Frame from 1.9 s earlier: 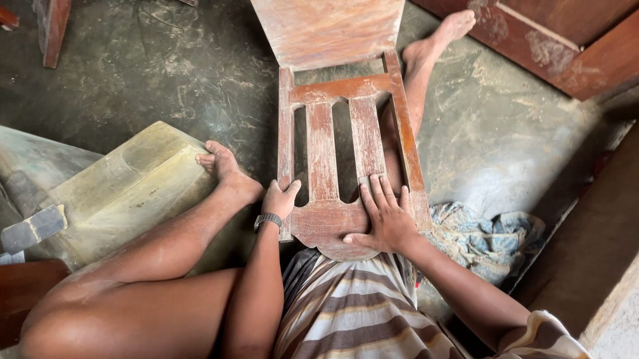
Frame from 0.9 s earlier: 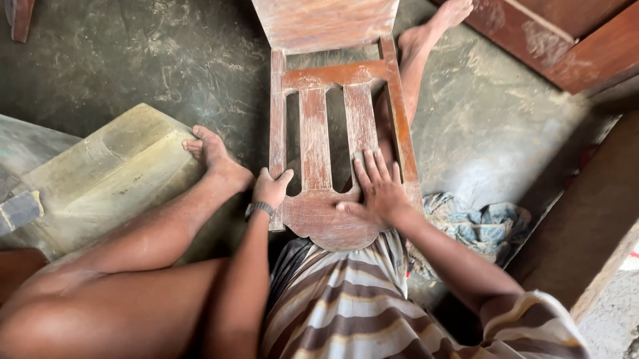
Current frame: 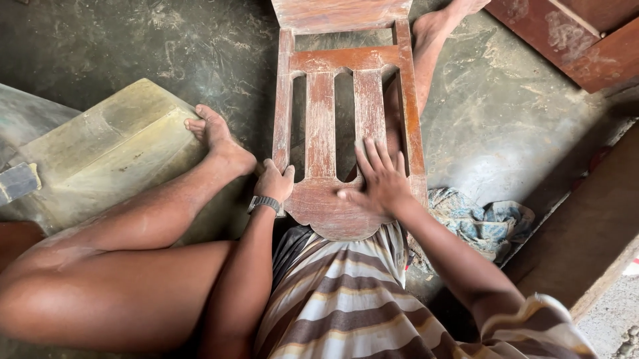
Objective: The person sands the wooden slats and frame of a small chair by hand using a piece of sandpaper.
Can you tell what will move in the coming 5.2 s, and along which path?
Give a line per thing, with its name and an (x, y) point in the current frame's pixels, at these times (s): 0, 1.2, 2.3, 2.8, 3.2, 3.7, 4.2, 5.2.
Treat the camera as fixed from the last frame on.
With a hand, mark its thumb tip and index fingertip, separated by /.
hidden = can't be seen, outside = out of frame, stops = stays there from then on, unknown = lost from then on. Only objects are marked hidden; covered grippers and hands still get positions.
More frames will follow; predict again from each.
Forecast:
small wooden chair: (344, 72) (340, 73) (344, 71) (347, 77) (379, 66) (360, 71) (350, 70) (352, 66)
piece of sandpaper: hidden (367, 58) (363, 124) (420, 91) (426, 101) (427, 74) (422, 144) (417, 133)
left hand: (292, 165)/(273, 165) (289, 166)/(275, 170) (295, 161)/(273, 161) (294, 163)/(277, 167) (253, 98)/(232, 120) (237, 103)/(216, 130) (300, 164)/(277, 165) (297, 159)/(278, 164)
right hand: (334, 195)/(356, 148) (328, 93)/(353, 57) (352, 156)/(352, 126) (382, 121)/(411, 89) (389, 144)/(413, 99) (382, 105)/(410, 73) (379, 193)/(411, 149) (374, 179)/(406, 134)

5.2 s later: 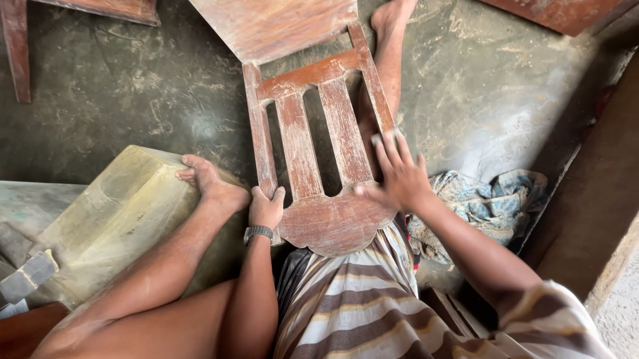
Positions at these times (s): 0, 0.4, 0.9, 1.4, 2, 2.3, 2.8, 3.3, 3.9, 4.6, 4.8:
small wooden chair: (310, 86) (314, 92) (316, 100) (318, 101) (318, 96) (313, 93) (317, 91) (313, 91) stops
piece of sandpaper: (385, 136) (366, 63) (387, 144) (379, 120) (375, 76) (373, 120) (385, 81) (410, 154) (380, 74) (374, 76) (375, 75)
right hand: (353, 191)/(377, 138) (329, 99)/(354, 67) (360, 202)/(380, 148) (355, 176)/(374, 125) (342, 121)/(367, 77) (347, 176)/(369, 125) (347, 124)/(377, 84) (371, 208)/(400, 158) (342, 112)/(371, 75) (335, 119)/(367, 77) (336, 116)/(364, 78)

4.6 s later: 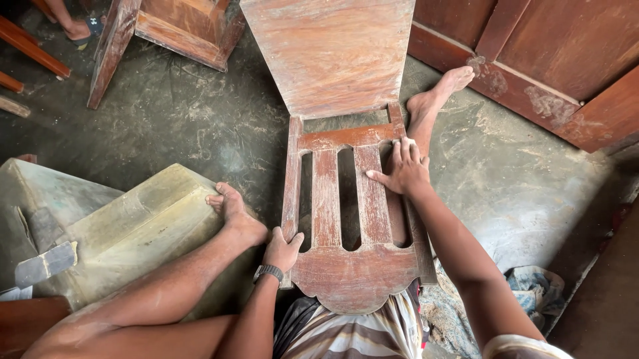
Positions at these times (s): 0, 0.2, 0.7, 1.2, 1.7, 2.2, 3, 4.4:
piece of sandpaper: (405, 143) (406, 142) (417, 199) (405, 153) (406, 169) (409, 180) (404, 146) (413, 188)
right hand: (364, 173)/(397, 143) (365, 170)/(395, 143) (378, 241)/(404, 204) (370, 179)/(394, 151) (366, 197)/(394, 167) (374, 211)/(397, 178) (368, 167)/(395, 143) (376, 222)/(402, 189)

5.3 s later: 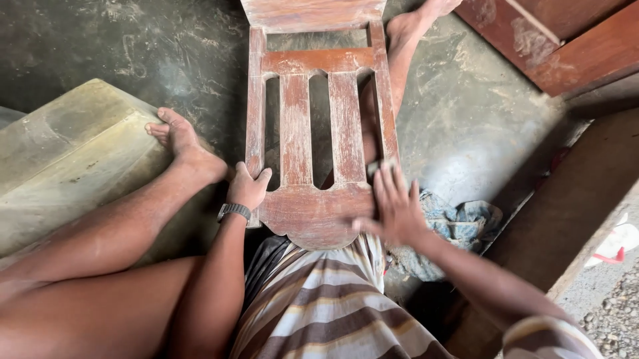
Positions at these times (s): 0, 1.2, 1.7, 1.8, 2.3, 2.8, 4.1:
small wooden chair: (318, 75) (319, 95) (315, 85) stops
piece of sandpaper: (383, 168) (389, 80) (397, 170) (396, 198) (389, 66) (398, 150) (390, 104)
right hand: (347, 223)/(376, 172) (345, 117)/(378, 78) (351, 223)/(380, 171) (350, 263)/(382, 202) (340, 96)/(377, 63) (388, 189)/(391, 156) (348, 143)/(379, 106)

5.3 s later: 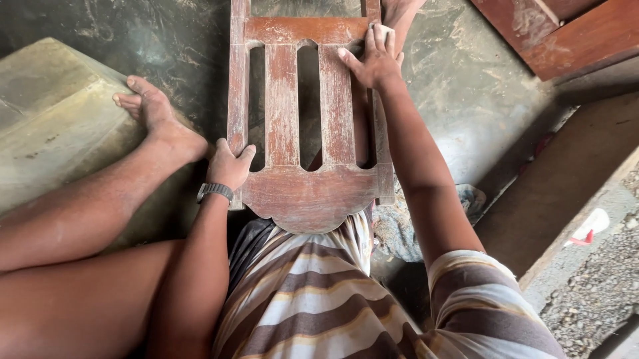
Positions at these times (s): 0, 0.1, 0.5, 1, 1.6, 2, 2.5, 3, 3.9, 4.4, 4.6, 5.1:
small wooden chair: (308, 56) (306, 56) (306, 57) (307, 58) (309, 65) (306, 70) (305, 91) (300, 72) (295, 61) (291, 55) (294, 58) (289, 57)
piece of sandpaper: (383, 33) (379, 44) (381, 153) (380, 36) (385, 84) (377, 64) (374, 139) (369, 46) (328, 40) (324, 157) (314, 93) (317, 126)
right hand: (339, 48)/(372, 27) (337, 67)/(368, 37) (342, 207)/(370, 154) (339, 63)/(371, 30) (343, 119)/(374, 82) (345, 97)/(367, 64) (347, 197)/(371, 142) (335, 74)/(364, 42) (282, 77)/(315, 41) (303, 226)/(318, 166) (284, 144)/(303, 97) (294, 178)/(310, 123)

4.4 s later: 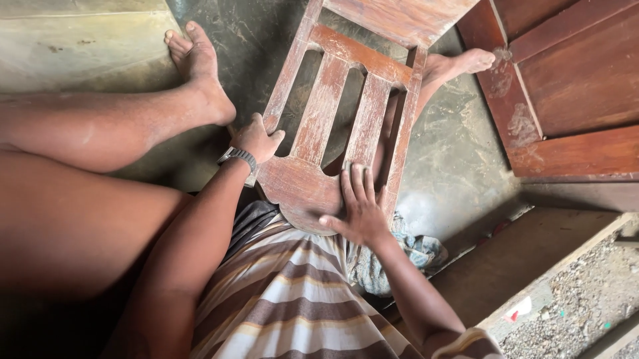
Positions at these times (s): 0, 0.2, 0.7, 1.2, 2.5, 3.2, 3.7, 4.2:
piece of sandpaper: (355, 167) (366, 109) (364, 137) (395, 81) (368, 147) (382, 79) (353, 151) (383, 106)
right hand: (315, 220)/(343, 172) (324, 141)/(352, 109) (328, 173)/(354, 133) (360, 94)/(380, 73) (327, 181)/(352, 147) (338, 94)/(369, 71) (311, 194)/(337, 155) (336, 122)/(369, 103)

